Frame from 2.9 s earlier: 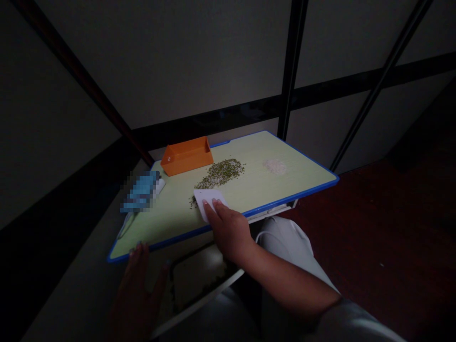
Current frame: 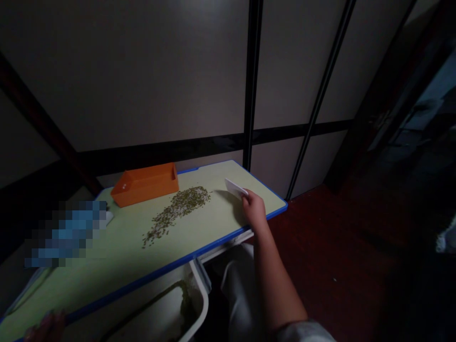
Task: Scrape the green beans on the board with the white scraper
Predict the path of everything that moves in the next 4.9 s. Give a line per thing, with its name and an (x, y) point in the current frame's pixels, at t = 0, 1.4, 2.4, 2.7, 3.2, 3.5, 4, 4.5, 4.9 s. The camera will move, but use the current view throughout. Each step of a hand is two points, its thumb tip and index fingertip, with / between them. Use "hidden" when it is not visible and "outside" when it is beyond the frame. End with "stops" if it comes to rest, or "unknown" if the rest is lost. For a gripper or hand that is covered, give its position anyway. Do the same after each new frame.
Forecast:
white plastic scraper: (236, 189) (230, 204) (188, 204) (155, 221) (160, 222) (154, 228) (144, 240) (179, 230) (177, 240)
right hand: (242, 195)/(236, 190) (247, 208)/(226, 198) (199, 203)/(192, 199) (171, 219)/(163, 203) (176, 223)/(166, 211) (170, 227)/(158, 218) (164, 235)/(150, 227) (194, 223)/(185, 217) (192, 231)/(182, 225)

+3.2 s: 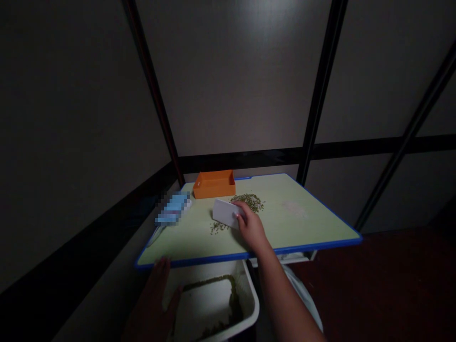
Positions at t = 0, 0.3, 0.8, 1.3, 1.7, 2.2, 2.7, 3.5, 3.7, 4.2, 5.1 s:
white plastic scraper: (227, 213) (222, 216) (217, 223) (242, 223) (240, 231) (235, 231) (229, 232) (233, 231) (234, 227) (235, 232) (234, 234)
pile of green beans: (244, 204) (244, 204) (244, 205) (243, 204) (241, 207) (242, 207) (240, 208) (242, 207) (242, 206) (242, 208) (233, 213)
left hand: (177, 287)/(170, 261) (176, 286)/(167, 263) (177, 287)/(169, 263) (179, 286)/(170, 262) (180, 286)/(170, 262) (181, 285)/(170, 262) (180, 287)/(172, 261) (181, 286)/(172, 261) (182, 285)/(172, 261) (183, 286)/(173, 260) (185, 297)/(172, 265)
right hand: (238, 217)/(231, 206) (234, 219)/(226, 209) (230, 224)/(221, 214) (254, 221)/(247, 214) (252, 227)/(245, 219) (249, 228)/(242, 220) (242, 229)/(233, 222) (245, 227)/(237, 219) (246, 226)/(239, 217) (246, 227)/(239, 219) (242, 230)/(238, 219)

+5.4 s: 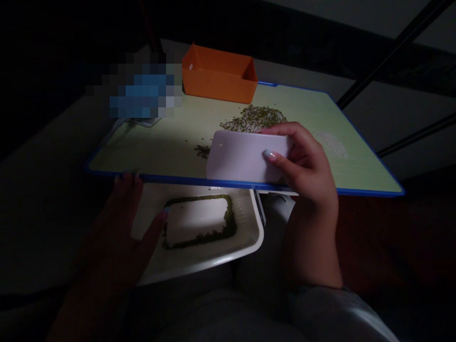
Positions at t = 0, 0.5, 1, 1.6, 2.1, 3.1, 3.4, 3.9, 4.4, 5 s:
white plastic scraper: (248, 158) (254, 150) (242, 147) (249, 149) (155, 158) (217, 172) (240, 149) (210, 139) (191, 149) (214, 157)
pile of green beans: (256, 120) (256, 120) (262, 109) (259, 110) (258, 117) (258, 117) (258, 117) (258, 116) (256, 116) (255, 119)
left hand: (164, 215)/(140, 178) (163, 214)/(140, 177) (160, 212)/(139, 179) (160, 211)/(141, 181) (155, 213)/(140, 181) (154, 212)/(138, 178) (155, 209)/(139, 178) stops
right hand: (265, 155)/(260, 136) (273, 147)/(271, 128) (262, 147)/(259, 128) (268, 148)/(269, 128) (197, 206)/(156, 174) (223, 201)/(200, 179) (260, 194)/(237, 160) (236, 157)/(218, 132) (225, 167)/(201, 146) (245, 169)/(228, 152)

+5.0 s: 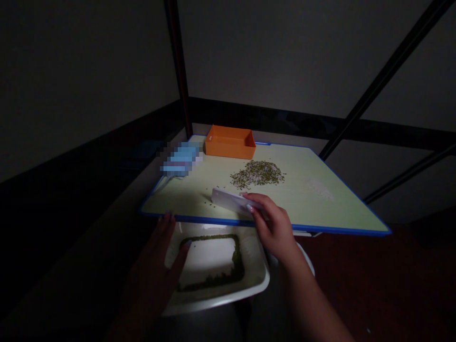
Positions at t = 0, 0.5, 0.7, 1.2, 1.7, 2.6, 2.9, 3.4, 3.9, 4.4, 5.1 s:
white plastic scraper: (232, 201) (234, 200) (230, 201) (225, 204) (225, 199) (217, 197) (216, 209) (270, 188) (270, 191) (270, 195) (268, 198)
pile of green beans: (257, 175) (257, 175) (257, 174) (256, 175) (256, 174) (256, 174) (256, 175) (247, 172) (259, 170) (260, 172) (260, 173)
right hand: (253, 210)/(241, 199) (255, 207)/(244, 197) (250, 208)/(239, 197) (247, 208)/(236, 199) (243, 204)/(235, 192) (234, 202)/(225, 192) (236, 206)/(226, 200) (284, 193)/(283, 179) (285, 196)/(281, 185) (287, 200)/(283, 189) (285, 201)/(280, 191)

